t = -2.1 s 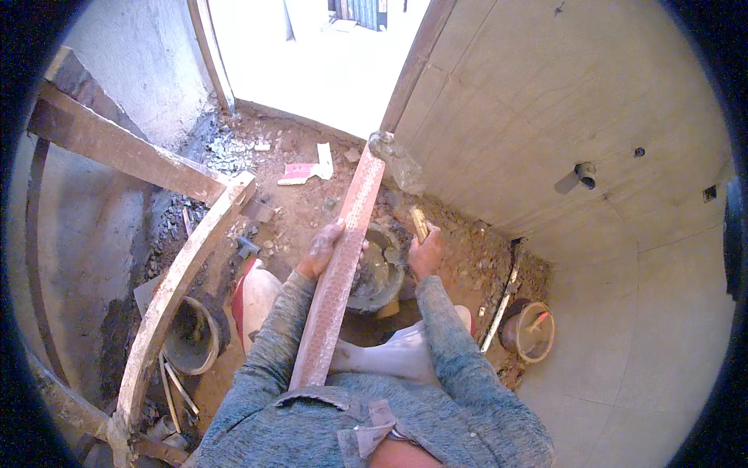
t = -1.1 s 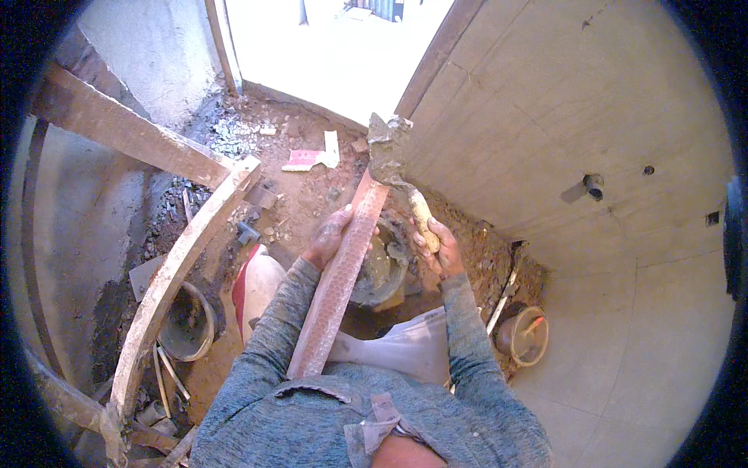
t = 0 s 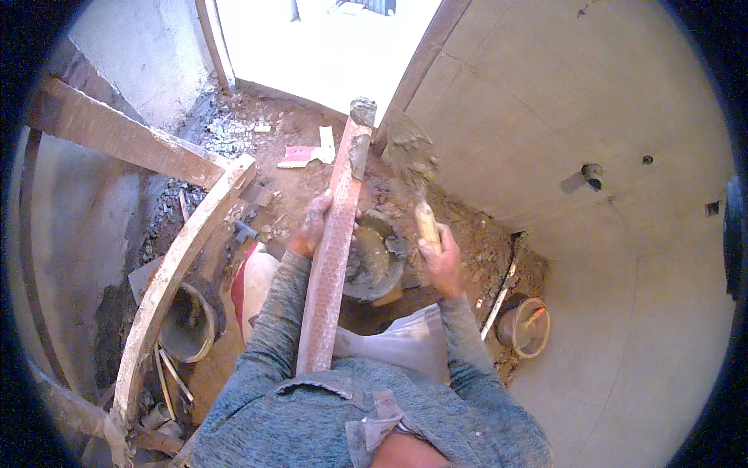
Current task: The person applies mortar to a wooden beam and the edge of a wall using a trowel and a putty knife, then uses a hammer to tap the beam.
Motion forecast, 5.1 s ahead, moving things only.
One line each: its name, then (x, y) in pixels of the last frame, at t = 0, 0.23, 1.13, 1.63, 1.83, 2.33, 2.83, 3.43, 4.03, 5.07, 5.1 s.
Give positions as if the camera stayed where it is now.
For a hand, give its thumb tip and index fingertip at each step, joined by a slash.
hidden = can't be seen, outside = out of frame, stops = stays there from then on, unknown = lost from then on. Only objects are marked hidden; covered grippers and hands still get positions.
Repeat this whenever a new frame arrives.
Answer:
trowel with wooden handle: (417, 185) (388, 165) (425, 199) (431, 170) (428, 143) (427, 131) (429, 146) (417, 177) (422, 169) (382, 222) (382, 224)
left hand: (328, 193)/(350, 202) (336, 196)/(358, 204) (331, 193)/(354, 201) (331, 194)/(350, 203) (337, 197)/(353, 201) (342, 204)/(356, 203) (339, 203)/(355, 201) (337, 202)/(352, 206) (333, 197)/(352, 206) stops
right hand: (419, 240)/(426, 227) (388, 213)/(406, 197) (421, 247)/(439, 234) (452, 207)/(458, 196) (453, 176)/(459, 171) (462, 141)/(462, 153) (468, 163)/(462, 170) (458, 192)/(452, 203) (449, 198)/(450, 188) (407, 255)/(400, 257) (408, 258)/(400, 259)

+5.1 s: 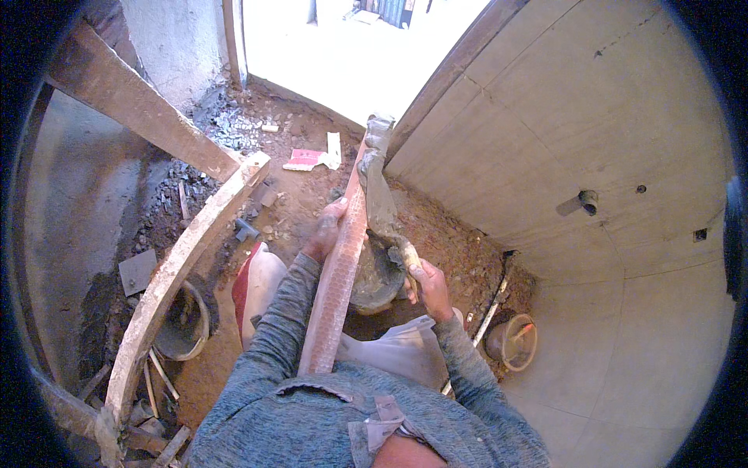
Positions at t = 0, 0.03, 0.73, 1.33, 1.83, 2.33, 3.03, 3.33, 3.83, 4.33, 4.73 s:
long narrow tile strip: (348, 240) (348, 240) (353, 247) (350, 242) (346, 234) (347, 234) (343, 236) (335, 233) stops
trowel with wooden handle: (390, 232) (391, 234) (417, 151) (440, 128) (390, 227) (405, 209) (397, 231) (395, 255) (416, 244) (380, 269) (373, 288)
left hand: (344, 200)/(362, 210) (344, 200)/(361, 209) (353, 206)/(365, 212) (343, 206)/(357, 212) (334, 201)/(347, 201) (334, 203)/(344, 200) (328, 201)/(340, 199) (321, 195)/(333, 197) (317, 193)/(330, 194) (314, 196)/(326, 194) (313, 195)/(324, 192)
right hand: (413, 266)/(405, 267) (414, 269)/(406, 270) (460, 184)/(455, 169) (471, 176)/(473, 158) (422, 262)/(415, 259) (441, 242)/(433, 245) (441, 252)/(433, 256) (436, 284)/(431, 277) (438, 268)/(438, 260) (399, 278)/(401, 273) (388, 285)/(391, 280)

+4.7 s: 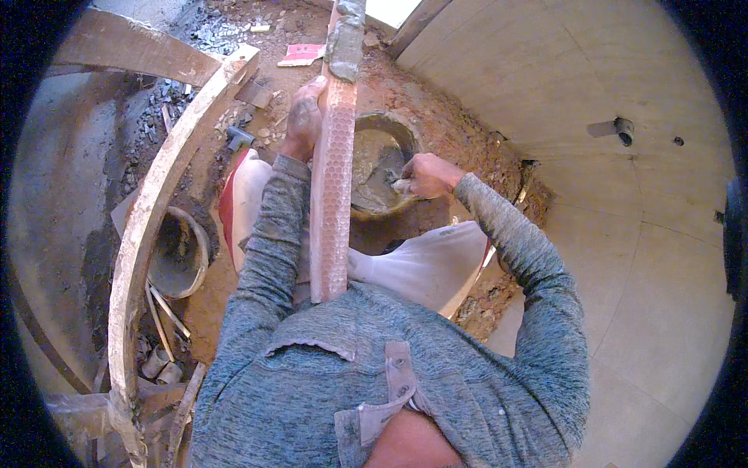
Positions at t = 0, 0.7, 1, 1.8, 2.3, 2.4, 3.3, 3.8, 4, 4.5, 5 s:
long narrow tile strip: (338, 126) (330, 121) (327, 115) (348, 105) (350, 110) (349, 111) (344, 128) (336, 117) (328, 109) stops
trowel with wooden handle: (387, 190) (377, 191) (391, 188) (420, 119) (409, 125) (411, 131) (384, 146) (417, 175) (414, 183) (384, 187) (376, 188)
left hand: (315, 86)/(328, 83) (306, 78)/(328, 81) (314, 71)/(339, 78) (328, 66)/(337, 62) (337, 67)/(342, 62) (338, 70)/(340, 64) (336, 70)/(339, 63) (311, 62)/(322, 62) (304, 55)/(316, 55) (299, 55)/(316, 51) (300, 52)/(318, 47)
right hand: (405, 186)/(407, 180) (398, 208)/(395, 204) (417, 218)/(415, 206) (435, 182)/(447, 158) (424, 184)/(428, 163) (427, 188)/(430, 167) (392, 184)/(406, 170) (434, 216)/(443, 200) (438, 224)/(441, 201) (408, 212)/(410, 203) (404, 204)/(401, 200)

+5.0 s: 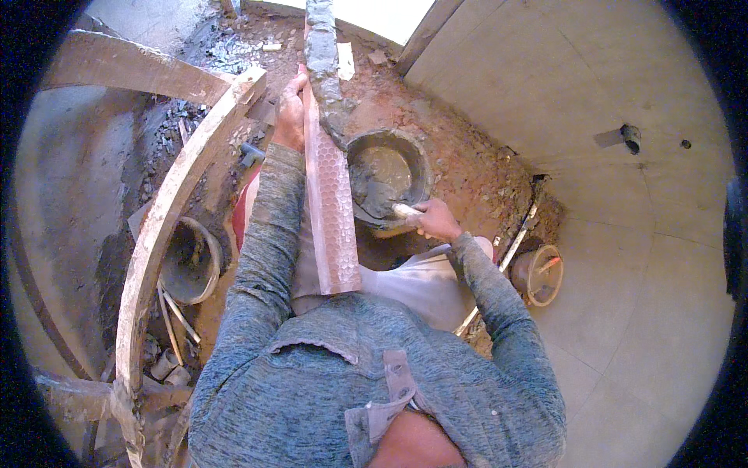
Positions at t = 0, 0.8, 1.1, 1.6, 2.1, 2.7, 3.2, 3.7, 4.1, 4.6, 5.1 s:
long narrow tile strip: (327, 131) (333, 128) (340, 123) (341, 122) (345, 122) (352, 125) (351, 130) (347, 126) (345, 125) (336, 119) (317, 111)
trowel with wooden handle: (383, 205) (430, 191) (417, 178) (413, 195) (409, 212) (428, 173) (394, 175) (425, 200) (426, 204) (435, 226) (402, 208)
left hand: (303, 75)/(320, 69) (308, 77)/(319, 77) (314, 77)/(330, 79) (315, 73)/(336, 72) (317, 71)/(324, 78) (324, 70)/(338, 76) (334, 73)/(350, 74) (317, 72)/(324, 80) (319, 63)/(328, 68) (308, 59)/(312, 69) (288, 48)/(305, 49)
right hand: (410, 221)/(408, 217) (469, 241)/(461, 217) (454, 239)/(456, 206) (444, 261)/(451, 230) (432, 268)/(438, 249) (437, 233)/(450, 212) (410, 223)/(419, 202) (441, 252)/(452, 236) (454, 259)/(462, 238) (465, 280)/(471, 258) (431, 239)/(432, 218)

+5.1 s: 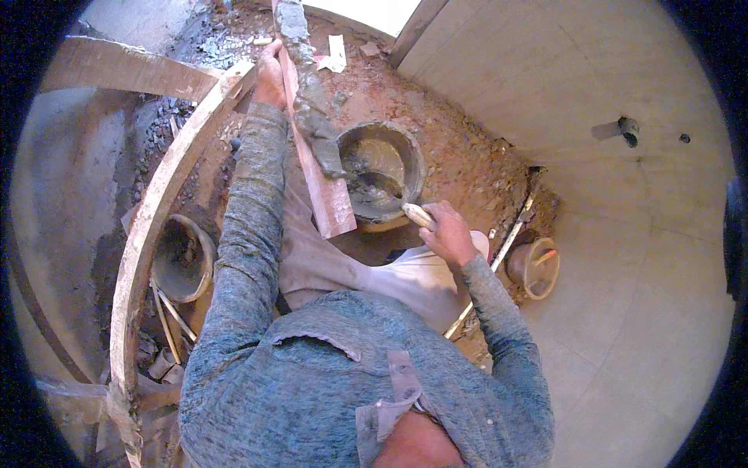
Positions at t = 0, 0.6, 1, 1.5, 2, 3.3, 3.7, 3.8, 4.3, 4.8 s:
long narrow tile strip: (309, 103) (299, 104) (299, 103) (308, 100) (308, 97) (319, 96) (303, 102) (314, 88) (311, 88) (365, 5)
trowel with wooden handle: (395, 200) (375, 197) (392, 195) (424, 195) (403, 208) (428, 201) (419, 203) (419, 196) (392, 207) (430, 218)
left hand: (279, 40)/(296, 41) (272, 45)/(292, 42) (270, 45)/(288, 45) (269, 42)/(279, 53) (271, 46)/(284, 44) (272, 48)/(277, 55) (272, 57)/(275, 58) (272, 50)/(280, 49) (270, 50)/(287, 44) outside
right hand: (425, 231)/(426, 210) (395, 218)/(395, 210) (426, 220)/(419, 215) (471, 249)/(462, 228) (444, 281)/(448, 251) (438, 260)/(451, 242) (434, 250)/(443, 229) (428, 242)/(437, 220) (400, 225)/(404, 209) (478, 231)/(483, 216)

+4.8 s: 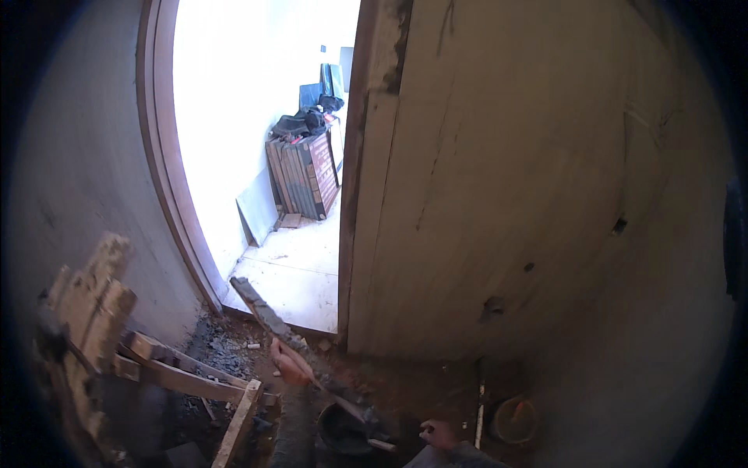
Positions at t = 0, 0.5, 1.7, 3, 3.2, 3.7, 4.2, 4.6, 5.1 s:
long narrow tile strip: (304, 357) (321, 120) outside outside outside outside outside (387, 15) (391, 18)
left hand: (273, 340)/(280, 331) (265, 73)/(282, 67) outside outside outside outside outside unknown
right hand: (418, 435)/(421, 426) (495, 290)/(476, 286) (396, 101)/(388, 104) (391, 121)/(381, 130) stops

